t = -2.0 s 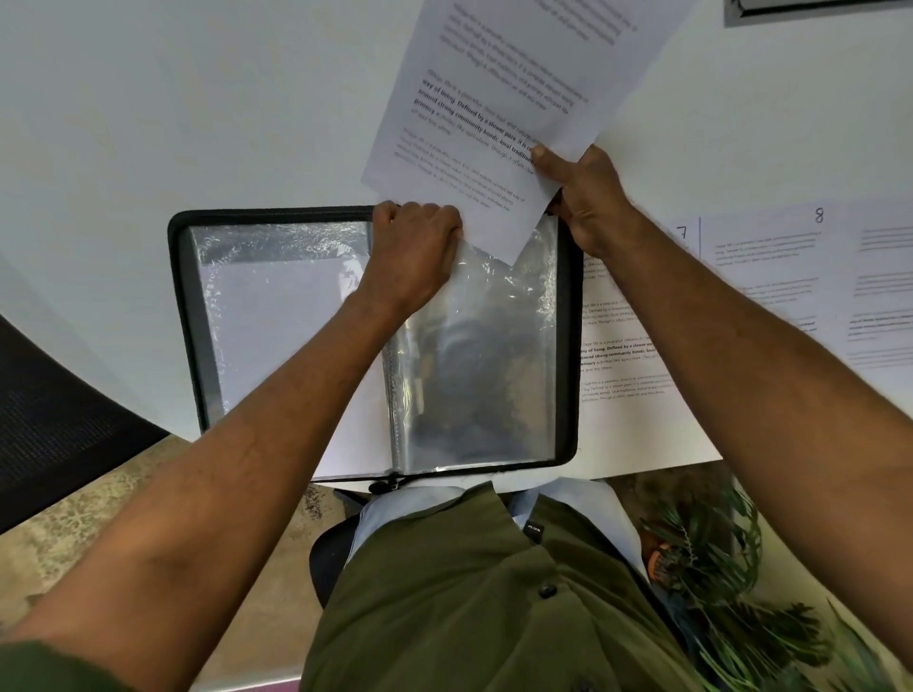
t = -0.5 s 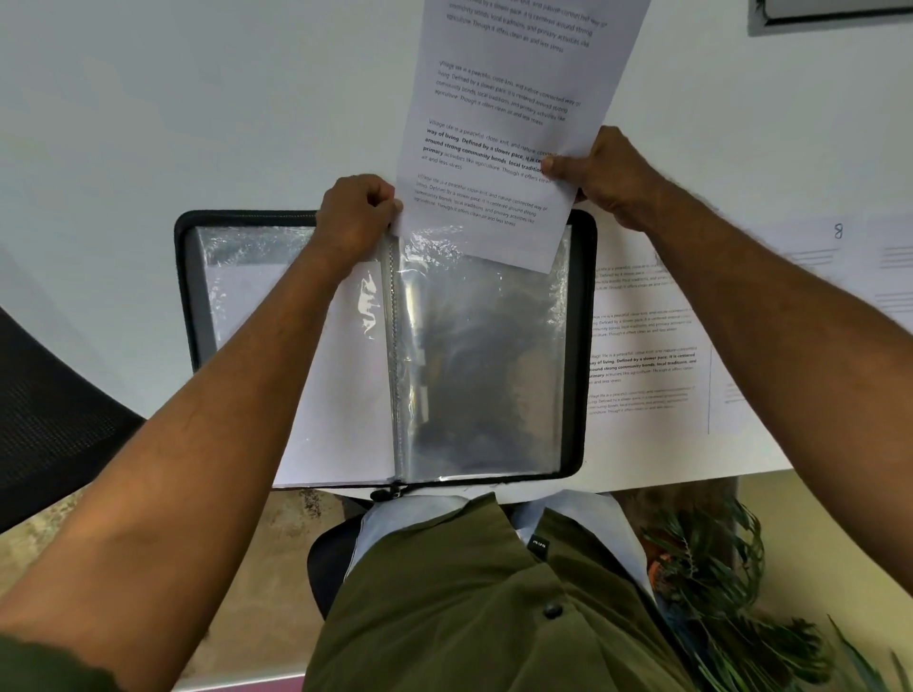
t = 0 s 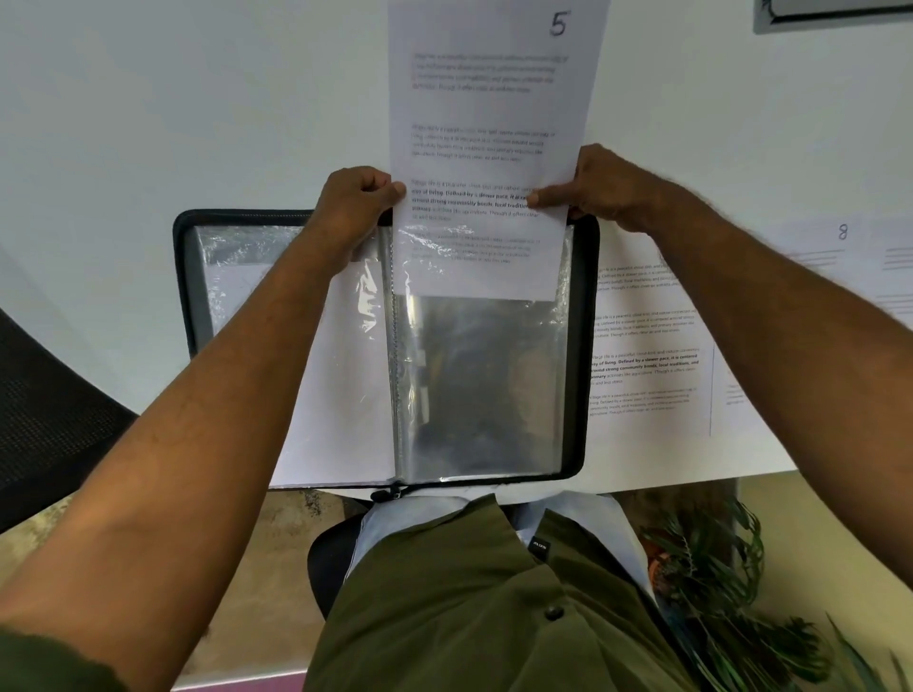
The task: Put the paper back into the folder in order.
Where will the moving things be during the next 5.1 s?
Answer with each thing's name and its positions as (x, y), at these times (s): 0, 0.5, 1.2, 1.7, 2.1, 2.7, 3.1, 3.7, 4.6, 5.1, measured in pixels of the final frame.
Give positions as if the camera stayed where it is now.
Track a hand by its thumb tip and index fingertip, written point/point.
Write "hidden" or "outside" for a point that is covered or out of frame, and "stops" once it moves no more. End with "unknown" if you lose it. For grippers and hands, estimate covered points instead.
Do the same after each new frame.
printed sheet numbered 5: (485, 154) (481, 191) (478, 255) (482, 283) (479, 309) (478, 354) (478, 371) (478, 371) (402, 374) (324, 383)
black zip folder with clear sleeves: (392, 350) (392, 350) (392, 350) (392, 350) (392, 350) (392, 350) (392, 350) (392, 350) (389, 372) (391, 376)
left hand: (400, 187)/(398, 200) (403, 192)/(396, 205) (403, 193)/(397, 203) (402, 199)/(385, 210) (400, 202)/(403, 196) (430, 229)/(426, 224) (427, 236)/(419, 225) (415, 345)/(404, 270) (342, 371)/(357, 370) (234, 371)/(281, 368)
right hand: (531, 205)/(525, 179) (526, 185)/(524, 164) (519, 194)/(518, 177) (521, 174)/(507, 157) (516, 203)/(495, 192) (498, 238)/(491, 250) (496, 261)/(495, 263) (523, 306)/(569, 251) (397, 401)/(382, 403) (319, 423)/(308, 409)

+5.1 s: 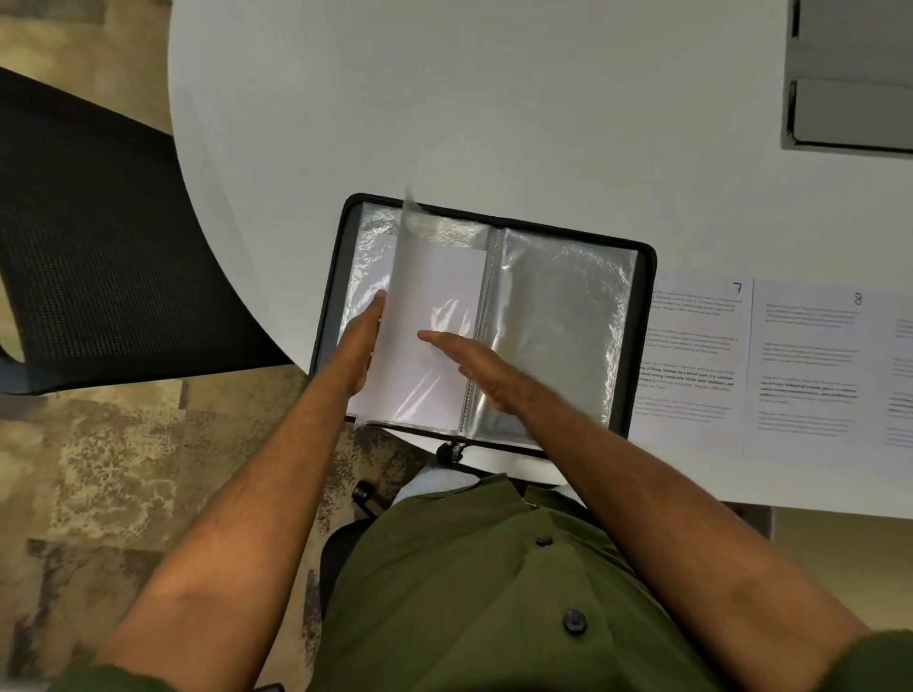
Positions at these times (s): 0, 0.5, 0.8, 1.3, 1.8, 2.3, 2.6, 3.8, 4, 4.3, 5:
printed sheet numbered 5: (425, 331) (412, 334) (404, 318) stops
left hand: (381, 287)/(401, 306) (360, 328)/(349, 332) (391, 345)/(371, 316) (551, 328)/(548, 302) (778, 315)/(779, 282) outside outside outside outside outside outside
right hand: (433, 337)/(418, 336) (466, 337)/(453, 334) (530, 348)/(521, 337) (682, 347)/(685, 323) (881, 344)/(891, 323) outside outside outside outside outside outside

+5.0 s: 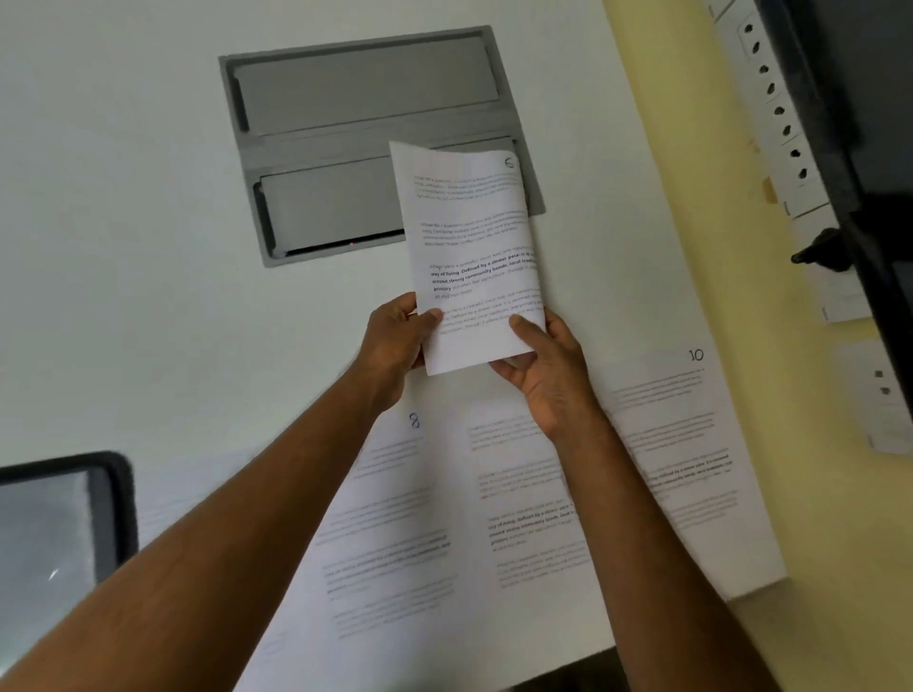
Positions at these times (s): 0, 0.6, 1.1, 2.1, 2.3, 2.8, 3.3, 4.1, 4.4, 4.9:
printed sheet numbered 6: (474, 254) (236, 431) outside (21, 532) (16, 520) (12, 469) (69, 339) outside outside outside
left hand: (432, 319)/(439, 304) (143, 536)/(158, 515) outside outside outside outside outside outside outside outside
right hand: (508, 325)/(513, 311) (290, 515)/(303, 482) outside/(37, 548) (8, 592)/(72, 550) (7, 586)/(65, 544) outside/(63, 495) (39, 433)/(94, 414) outside/(17, 410) outside/(18, 415) outside/(36, 414)

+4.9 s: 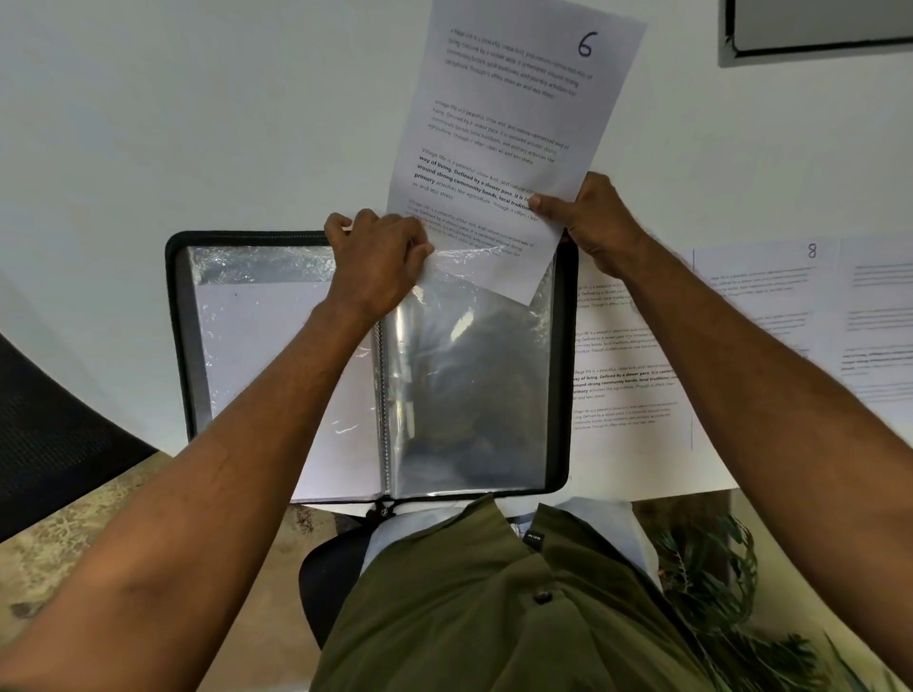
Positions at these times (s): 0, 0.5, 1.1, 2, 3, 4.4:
printed sheet numbered 6: (502, 147) (499, 146) (510, 131) (467, 231) (468, 301) (464, 386)
left hand: (425, 241)/(418, 249) (388, 228)/(387, 226) (391, 232)/(388, 230) (390, 222)/(383, 238) (398, 238)/(381, 248) (415, 271)/(407, 254)
right hand: (529, 202)/(533, 182) (525, 196)/(533, 175) (535, 186)/(541, 167) (511, 189)/(510, 179) (512, 204)/(495, 183) (490, 282)/(479, 278)

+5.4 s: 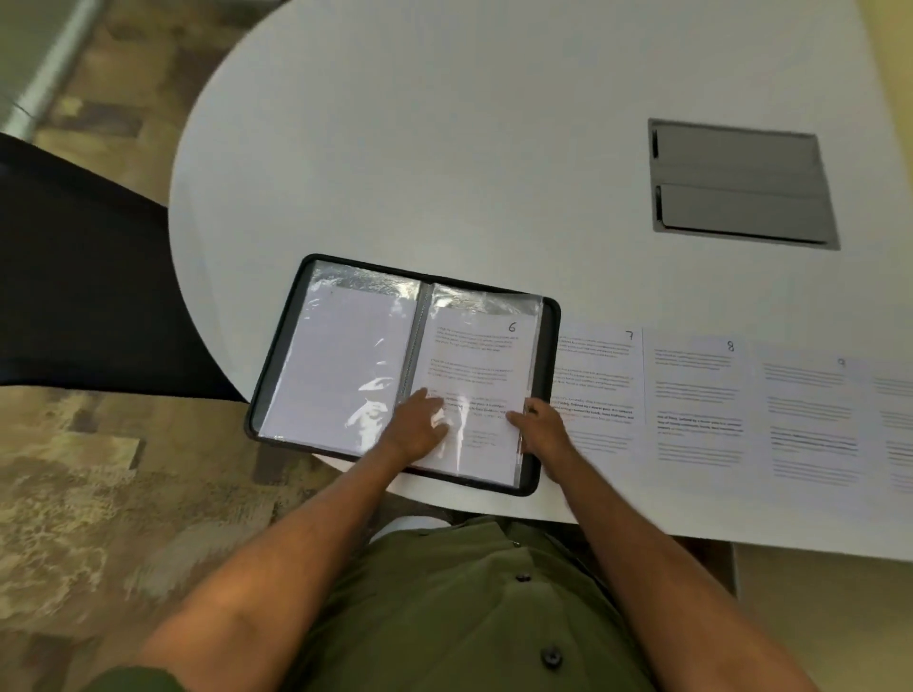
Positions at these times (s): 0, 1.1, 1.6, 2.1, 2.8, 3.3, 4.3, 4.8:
printed sheet numbered 6: (474, 392) (369, 359) (340, 369) (346, 368) (339, 357) stops
left hand: (446, 427)/(440, 404) (327, 360)/(312, 374) (276, 374)/(267, 383) (278, 376)/(268, 388) (329, 400)/(317, 364) (530, 415)/(535, 383) (564, 392)/(569, 349) (568, 386)/(573, 347)
right hand: (510, 417)/(512, 410) (363, 380)/(355, 374) (376, 427)/(380, 412) (435, 454)/(449, 435) (560, 459)/(574, 438) (618, 429)/(624, 406) (601, 377)/(634, 321) (612, 377)/(642, 341)

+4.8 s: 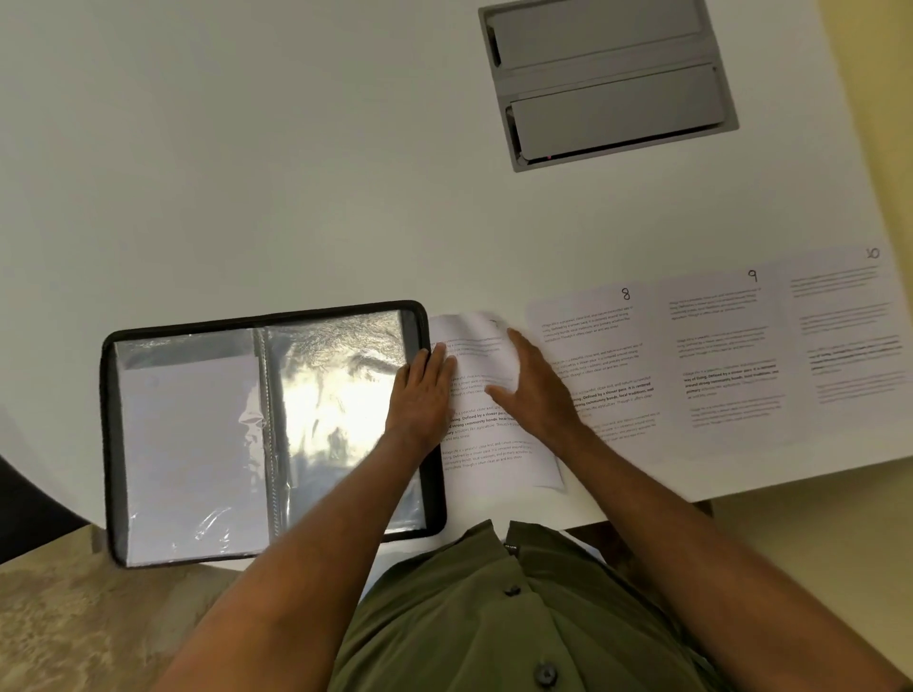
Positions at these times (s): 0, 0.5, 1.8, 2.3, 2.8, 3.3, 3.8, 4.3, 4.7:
printed sheet numbered 7: (488, 401) (490, 400) (363, 357) (394, 326) (419, 260) (445, 234) (425, 197) (375, 201) (364, 218)
left hand: (450, 403)/(446, 354) (461, 445)/(457, 403) (285, 380)/(299, 377) (288, 359)/(296, 337) (295, 383)/(304, 355) (288, 373)/(301, 359) (304, 331)/(307, 319) (307, 333)/(313, 338) (310, 326)/(311, 336)
right hand: (488, 388)/(515, 331) (532, 407)/(534, 399) (398, 377)/(401, 365) (403, 354)/(418, 342) (406, 304)/(423, 290) (423, 274)/(436, 267) (400, 258)/(418, 246) (373, 251)/(387, 239) (368, 271)/(377, 255)

